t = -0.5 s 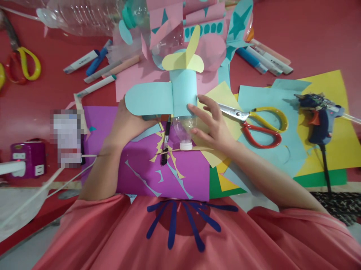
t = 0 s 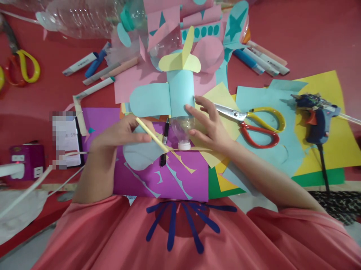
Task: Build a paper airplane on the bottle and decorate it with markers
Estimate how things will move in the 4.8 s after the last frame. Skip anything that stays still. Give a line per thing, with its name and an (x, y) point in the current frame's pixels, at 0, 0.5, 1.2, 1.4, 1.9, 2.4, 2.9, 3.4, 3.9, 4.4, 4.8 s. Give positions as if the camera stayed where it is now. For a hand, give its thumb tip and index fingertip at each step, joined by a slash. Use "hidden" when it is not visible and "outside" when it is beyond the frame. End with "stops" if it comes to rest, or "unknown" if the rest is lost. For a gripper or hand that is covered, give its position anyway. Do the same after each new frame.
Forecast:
light blue paper wing with yellow edge: (142, 151) (182, 148) (186, 160) (179, 147) (176, 147) (176, 147) (177, 148) (174, 153) (176, 151) stops
dark blue hot glue gun: (320, 116) (320, 116) (320, 116) (320, 116) (320, 116) (319, 112) (341, 113) (243, 127) (234, 126) (230, 127) (230, 128)
right hand: (190, 133)/(183, 107) (193, 128)/(189, 125) (191, 148)/(186, 135) (190, 143)/(188, 130) (214, 134)/(212, 124) (308, 134)/(328, 130) (318, 98)/(323, 118) (228, 141)/(230, 143) (211, 139)/(221, 148) stops

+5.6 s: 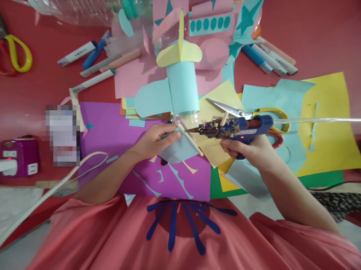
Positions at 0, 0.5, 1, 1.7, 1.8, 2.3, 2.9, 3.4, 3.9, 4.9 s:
light blue paper wing with yellow edge: (179, 148) (178, 146) (177, 142) (175, 138) (175, 138) (173, 135) (171, 133) (171, 132) (170, 131) (165, 125)
dark blue hot glue gun: (243, 129) (245, 129) (247, 130) (251, 129) (251, 129) (254, 130) (256, 130) (259, 131) (260, 131) (294, 123)
left hand: (179, 134)/(165, 141) (177, 131)/(163, 139) (176, 128)/(160, 137) (171, 123)/(162, 134) (171, 123)/(161, 134) (169, 121)/(158, 132) (171, 117)/(162, 130) (169, 117)/(163, 129) (169, 115)/(155, 130) (161, 107)/(142, 124)
right hand: (217, 142)/(235, 150) (219, 143)/(237, 152) (218, 142)/(235, 151) (219, 141)/(237, 152) (220, 142)/(238, 152) (225, 142)/(236, 150) (226, 142)/(239, 150) (226, 143)/(241, 152) (229, 143)/(242, 151) (289, 123)/(275, 136)

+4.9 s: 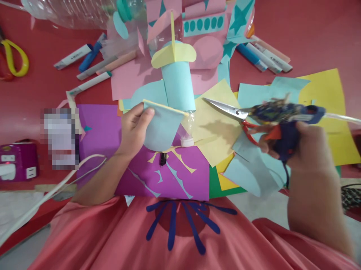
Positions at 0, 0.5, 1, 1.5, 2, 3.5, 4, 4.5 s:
plastic bottle airplane with blue and yellow paper: (179, 88) (179, 88) (179, 88) (179, 88) (179, 88) (178, 110) (179, 111) (180, 113)
light blue paper wing with yellow edge: (162, 126) (165, 129) (168, 131) (177, 132) (187, 135) (216, 134) (224, 111) (232, 120)
dark blue hot glue gun: (288, 120) (297, 108) (303, 100) stops
left hand: (156, 108)/(139, 125) (159, 111)/(143, 127) (163, 114)/(147, 130) (163, 116)/(154, 134) (173, 125)/(172, 140) (158, 121)/(159, 125) unknown

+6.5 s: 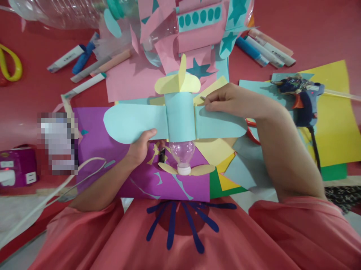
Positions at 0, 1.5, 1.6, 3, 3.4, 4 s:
light blue paper wing with yellow edge: (221, 122) (228, 119) (229, 119) hidden hidden (227, 115)
left hand: (154, 129)/(156, 137) (156, 130)/(157, 138) (157, 129)/(158, 139) (162, 130)/(161, 143) (167, 132)/(162, 146) (167, 133)/(162, 147)
right hand: (205, 108)/(218, 114) (220, 137)/(217, 138) (214, 142)/(215, 142) unknown

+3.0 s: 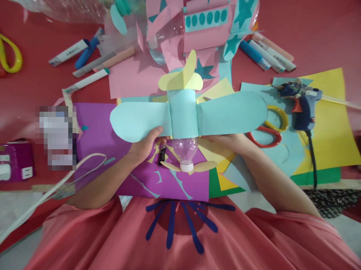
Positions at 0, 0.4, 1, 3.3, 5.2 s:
left hand: (164, 129)/(163, 141) (169, 131)/(164, 144) (169, 131)/(164, 145) (168, 132)/(164, 146) (172, 131)/(165, 146)

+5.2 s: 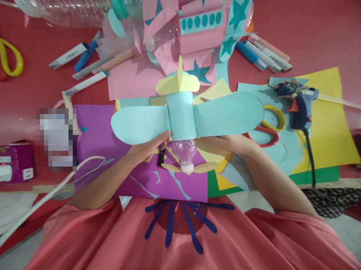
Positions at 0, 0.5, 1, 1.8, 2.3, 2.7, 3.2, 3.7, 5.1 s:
plastic bottle airplane with blue and yellow paper: (182, 116) (181, 110) (176, 109) (177, 109) (180, 110) (165, 91) (165, 80) stops
light blue paper wing with yellow edge: (228, 115) (227, 109) (221, 108) (209, 111) (196, 111) (175, 65) (170, 53) (172, 56) (172, 56)
pale yellow paper sheet: (214, 149) (214, 149) (214, 149) (214, 149) (214, 149) (214, 149) (214, 149) (214, 149) (209, 122)
left hand: (170, 132)/(163, 147) (155, 122)/(154, 123) (162, 129)/(165, 116) (165, 132)/(172, 122) (175, 142)/(181, 131) (156, 131)/(165, 121) (161, 124)/(165, 107) (163, 133)/(159, 127) (185, 141)/(194, 128)
right hand: (201, 135)/(187, 138) (231, 110)/(222, 99) (195, 134)/(186, 119) (197, 138)/(187, 122) (179, 142)/(194, 97) (192, 102)/(195, 56) (192, 125)/(202, 130) (197, 136)/(199, 138) (199, 133)/(197, 137)

